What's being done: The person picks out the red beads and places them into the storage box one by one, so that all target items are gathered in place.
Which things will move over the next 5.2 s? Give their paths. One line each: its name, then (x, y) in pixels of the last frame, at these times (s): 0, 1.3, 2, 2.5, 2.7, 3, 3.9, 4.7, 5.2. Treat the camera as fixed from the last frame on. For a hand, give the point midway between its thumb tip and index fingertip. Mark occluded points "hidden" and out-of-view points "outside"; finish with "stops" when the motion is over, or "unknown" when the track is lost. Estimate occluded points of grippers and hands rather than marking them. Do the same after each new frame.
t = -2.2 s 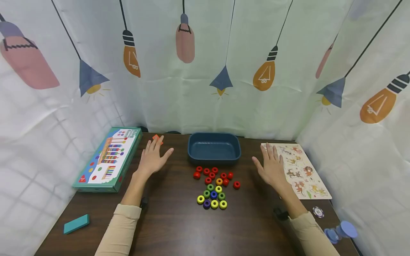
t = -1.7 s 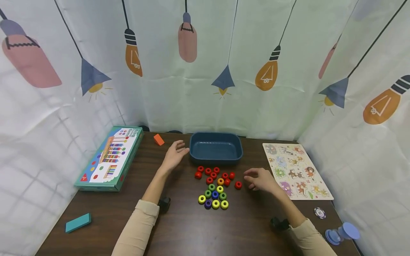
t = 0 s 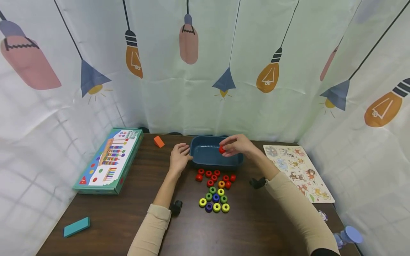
red bead: (222, 149) (198, 149) stops
red bead: (228, 185) (228, 185) (228, 185) (228, 186) (228, 185) (229, 185) (219, 149) (203, 148) (202, 149)
right hand: (216, 147) (193, 146) (211, 166) (220, 184) (221, 189) (223, 188) (213, 146) (196, 147) (198, 146)

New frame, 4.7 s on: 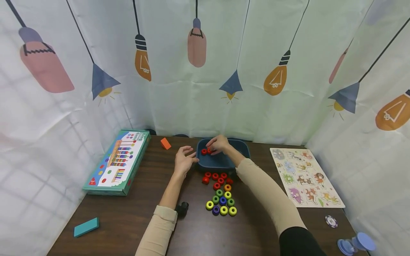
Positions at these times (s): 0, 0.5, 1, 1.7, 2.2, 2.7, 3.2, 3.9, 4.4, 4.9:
red bead: (242, 179) (242, 179) (242, 179) (245, 180) (245, 180) (240, 158) (223, 146) (213, 151) stops
right hand: (202, 149) (204, 148) (219, 153) (239, 175) (238, 180) (234, 157) (218, 143) (208, 148) (213, 148) (223, 172)

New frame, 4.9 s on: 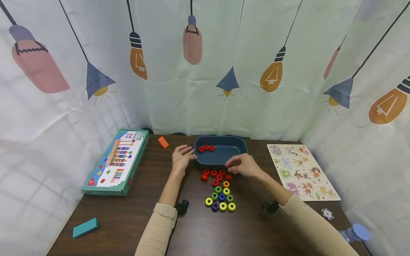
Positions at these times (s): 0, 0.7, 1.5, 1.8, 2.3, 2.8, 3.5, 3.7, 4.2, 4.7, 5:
red bead: (229, 177) (230, 179) (224, 144) (220, 145) (216, 147) stops
red bead: (215, 183) (215, 183) (215, 183) (215, 183) (215, 183) (215, 183) (215, 183) (214, 183) (212, 185) (213, 178) (218, 154)
right hand: (221, 169) (224, 180) (218, 143) (213, 144) (211, 146) (214, 148) (209, 182) (207, 183) (205, 184) (208, 176) (212, 153)

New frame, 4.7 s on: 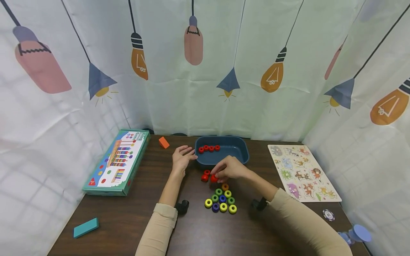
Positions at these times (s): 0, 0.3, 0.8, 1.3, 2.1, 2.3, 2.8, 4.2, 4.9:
red bead: (214, 178) (218, 155) (223, 145) stops
red bead: (205, 178) (205, 178) (205, 178) (205, 178) (205, 178) (204, 178) (204, 179) (228, 148) (228, 148)
right hand: (208, 176) (212, 153) (218, 143) (217, 146) (205, 168) (198, 177) (195, 182) (223, 146) (215, 159)

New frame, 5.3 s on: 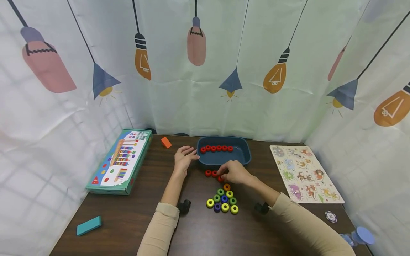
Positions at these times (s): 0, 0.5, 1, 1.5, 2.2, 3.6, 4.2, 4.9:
red bead: (220, 178) (218, 179) (211, 154) (204, 154) stops
red bead: (224, 173) (224, 173) (224, 173) (224, 173) (224, 173) (224, 179) (213, 152) (210, 155)
right hand: (213, 178) (211, 178) (205, 152) (197, 153) (201, 154) (216, 178) (207, 150) (203, 153)

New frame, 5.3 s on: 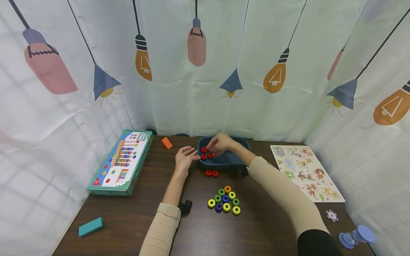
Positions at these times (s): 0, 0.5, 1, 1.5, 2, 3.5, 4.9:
red bead: (215, 174) (215, 174) (215, 174) (215, 184) (216, 174) (216, 155) (216, 155)
red bead: (208, 173) (208, 173) (208, 173) (208, 173) (208, 173) (208, 173) (211, 185)
right hand: (204, 151) (206, 168) (206, 179) (207, 184) (208, 172) (208, 151) (202, 185)

